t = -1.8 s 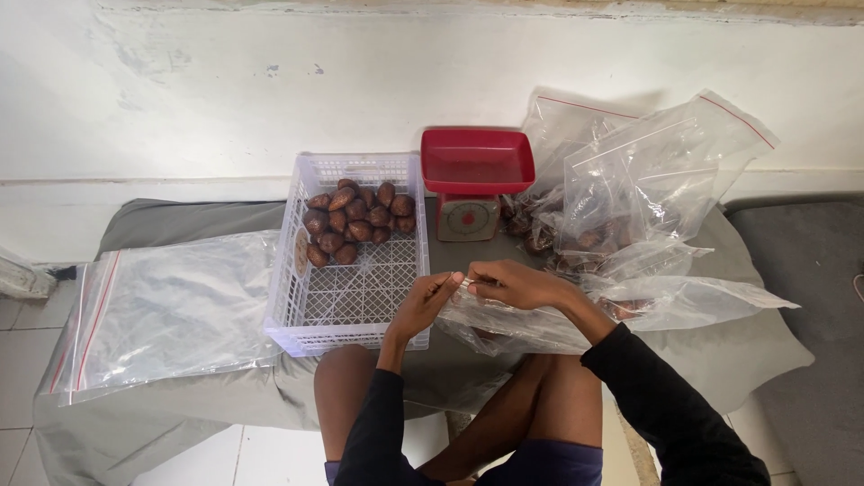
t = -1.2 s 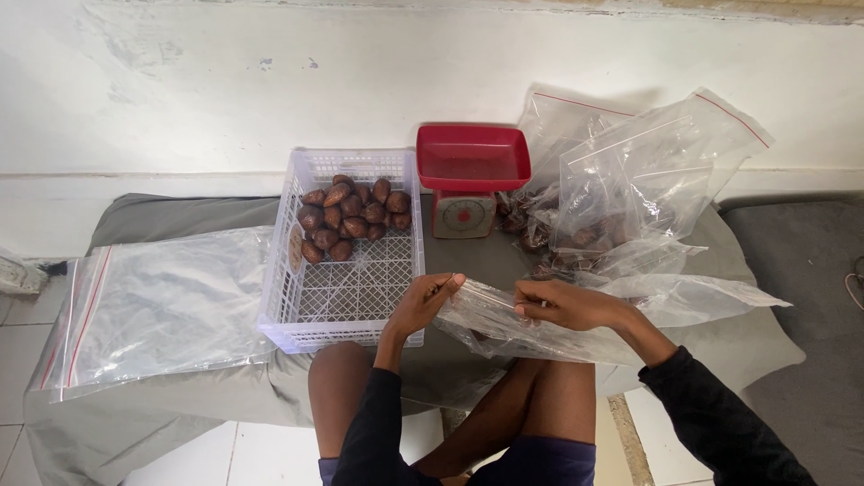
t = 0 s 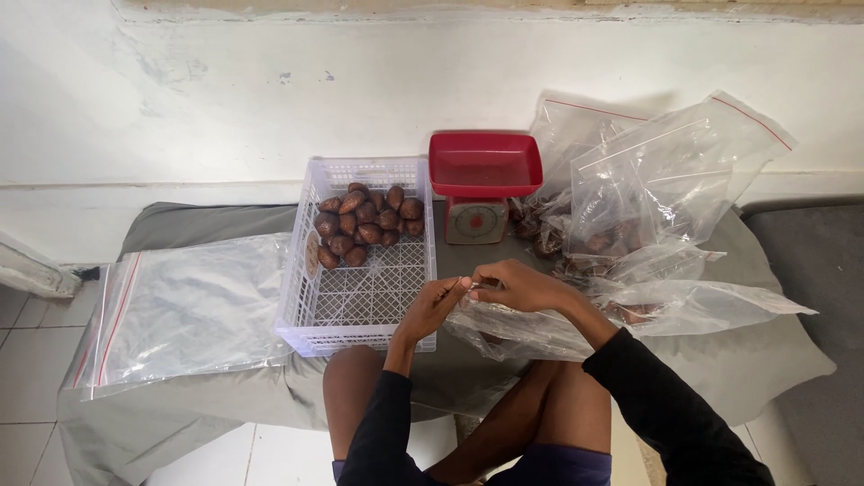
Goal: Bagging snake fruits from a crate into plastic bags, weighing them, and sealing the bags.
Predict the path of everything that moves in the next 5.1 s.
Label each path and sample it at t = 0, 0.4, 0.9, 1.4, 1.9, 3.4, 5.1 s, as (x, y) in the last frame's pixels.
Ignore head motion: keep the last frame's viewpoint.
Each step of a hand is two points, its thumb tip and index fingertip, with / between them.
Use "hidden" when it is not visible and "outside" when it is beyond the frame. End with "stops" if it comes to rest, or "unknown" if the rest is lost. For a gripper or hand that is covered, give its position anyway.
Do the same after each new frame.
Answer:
clear zip bag of snake fruits: (524, 329) (522, 330) (530, 331) (530, 323) (545, 321) (637, 188) (798, 160)
left hand: (467, 275)/(460, 309) (469, 273)/(459, 308) (471, 278)/(457, 307) (466, 274)/(456, 306) (465, 277)/(461, 306) (492, 233)/(484, 168) (662, 314)/(647, 273)
right hand: (471, 291)/(479, 297) (470, 290)/(480, 297) (507, 300)/(486, 290) (584, 320)/(571, 326) (645, 337)/(656, 354) (827, 68)/(798, 82) outside

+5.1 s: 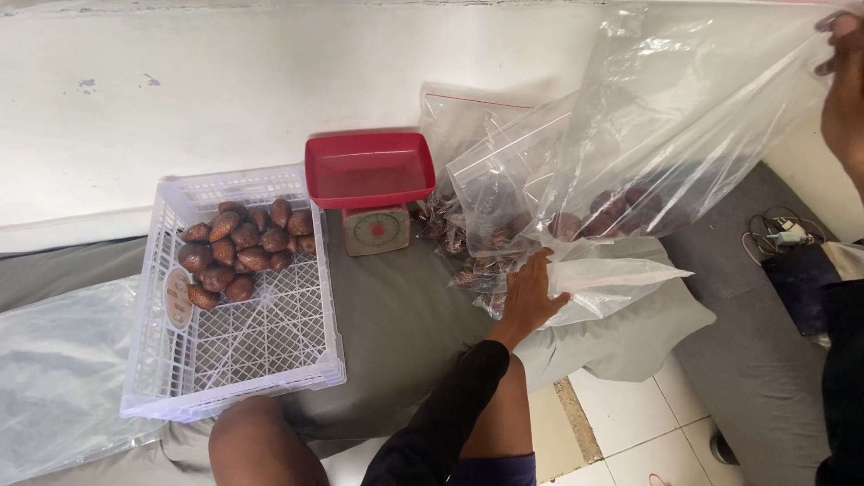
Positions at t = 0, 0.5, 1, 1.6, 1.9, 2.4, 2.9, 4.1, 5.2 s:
clear zip bag of snake fruits: (668, 135) (602, 174) (594, 184) (567, 194) (576, 189) (579, 131) (289, 188) (241, 327) (275, 413)
left hand: (570, 294)/(553, 256) (579, 321)/(563, 273) (578, 304)/(563, 269) (575, 310)/(554, 270) (575, 305)/(561, 270) (551, 283)/(517, 227) (312, 323)/(276, 291) (95, 345)/(110, 329) (288, 440)/(263, 374)
right hand: (849, 34)/(825, 31) (709, 91)/(696, 100) (688, 105)/(679, 107) (647, 121)/(643, 127) (670, 113)/(669, 125) (699, 4)/(670, 9) (327, 16)/(327, 108) (256, 275)/(244, 286) (266, 476)/(273, 451)

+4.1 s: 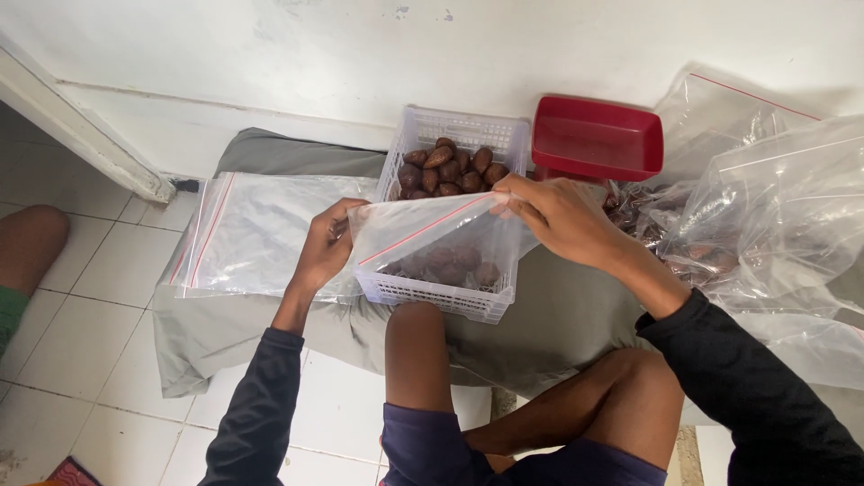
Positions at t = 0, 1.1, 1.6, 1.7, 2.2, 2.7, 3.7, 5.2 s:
clear zip bag of snake fruits: (439, 243) (433, 325) (440, 322) stops
left hand: (364, 214)/(373, 207) (453, 347)/(459, 284) (453, 338)/(448, 282) (440, 310)/(436, 278) (416, 230)/(416, 215) (396, 230)/(388, 197) (377, 228)/(396, 198) (384, 198)/(376, 176)
right hand: (511, 196)/(497, 202) (439, 364)/(448, 348) (453, 346)/(459, 336) (462, 339)/(466, 335) (492, 254)/(492, 250) (477, 204)/(474, 185) (445, 188)/(448, 166) (472, 216)/(481, 186)

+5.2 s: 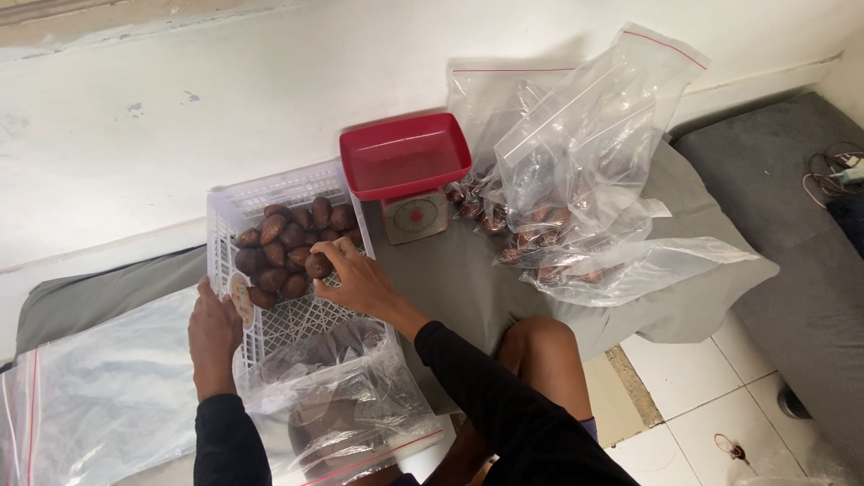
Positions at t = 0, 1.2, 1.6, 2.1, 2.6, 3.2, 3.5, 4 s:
brown snake fruit: (319, 266) (384, 150) (374, 157) stops
brown snake fruit: (271, 279) (271, 279) (271, 279) (271, 279) (274, 276) (380, 125) (413, 144) (406, 145)
right hand: (317, 283)/(312, 249) (367, 164)/(386, 141) (358, 134)/(376, 127) (286, 290)/(266, 265) (280, 285)/(267, 265) (378, 138)/(387, 113) (417, 152)/(412, 129) (411, 151)/(410, 132)

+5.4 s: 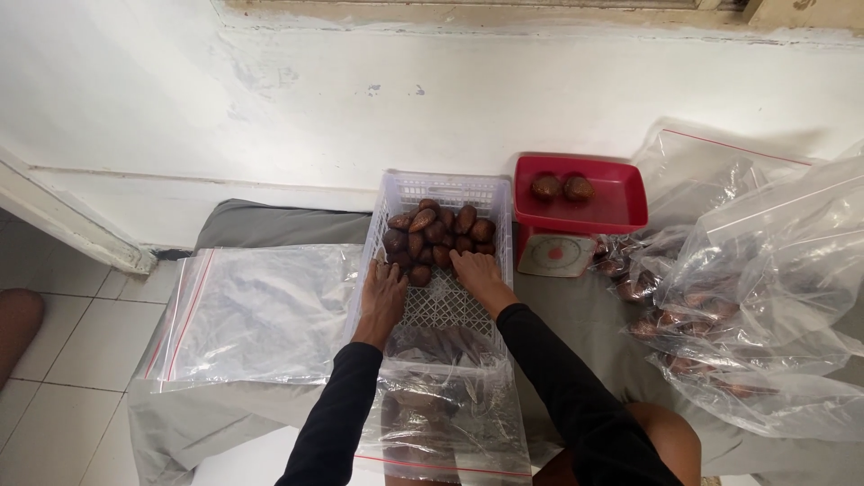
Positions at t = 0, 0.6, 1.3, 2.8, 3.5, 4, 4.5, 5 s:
brown snake fruit: (459, 259) (511, 187) (613, 194) stops
brown snake fruit: (466, 219) (466, 219) (466, 219) (466, 222) (553, 173) (569, 180) (555, 203) (547, 203)
right hand: (460, 276)/(455, 251) (501, 203)/(517, 176) (615, 203)/(621, 175) (477, 238)/(480, 220) (561, 181)/(566, 169) (560, 184)/(569, 167) (530, 204)/(572, 206) (540, 188)/(572, 187)

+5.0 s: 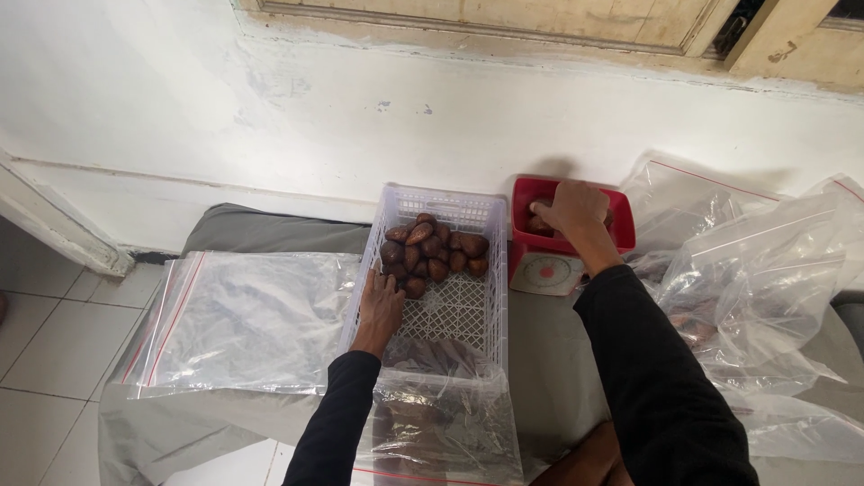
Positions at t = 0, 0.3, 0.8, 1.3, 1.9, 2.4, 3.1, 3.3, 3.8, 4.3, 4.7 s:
brown snake fruit: (473, 244) (473, 244) (460, 242) (496, 227) (570, 228) stops
brown snake fruit: (477, 266) (477, 266) (477, 266) (477, 266) (477, 266) (477, 266) (476, 260) (475, 262) (473, 260) (479, 265) (612, 223)
right hand: (534, 208)/(563, 209) (466, 228)/(471, 213) (469, 256)/(464, 236) (487, 237)/(496, 219) (567, 235)/(569, 220) (572, 224)/(582, 208) (474, 274)/(472, 263) (473, 276)/(473, 275) (474, 276)/(469, 273) (469, 280)/(481, 250) (594, 235)/(618, 211)

